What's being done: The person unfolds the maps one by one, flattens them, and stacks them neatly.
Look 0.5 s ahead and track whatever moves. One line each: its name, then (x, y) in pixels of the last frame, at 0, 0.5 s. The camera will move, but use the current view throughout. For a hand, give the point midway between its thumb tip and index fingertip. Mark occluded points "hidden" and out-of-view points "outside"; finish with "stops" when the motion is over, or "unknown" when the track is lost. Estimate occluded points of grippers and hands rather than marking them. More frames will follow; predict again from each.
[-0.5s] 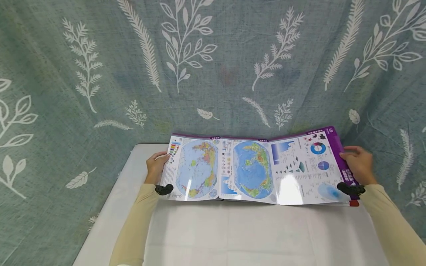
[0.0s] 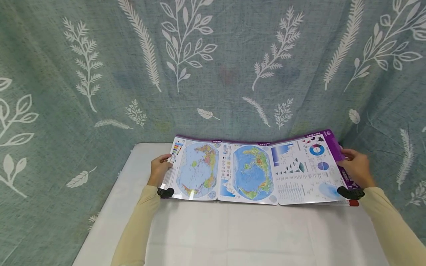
right hand: (331, 155) (325, 164)

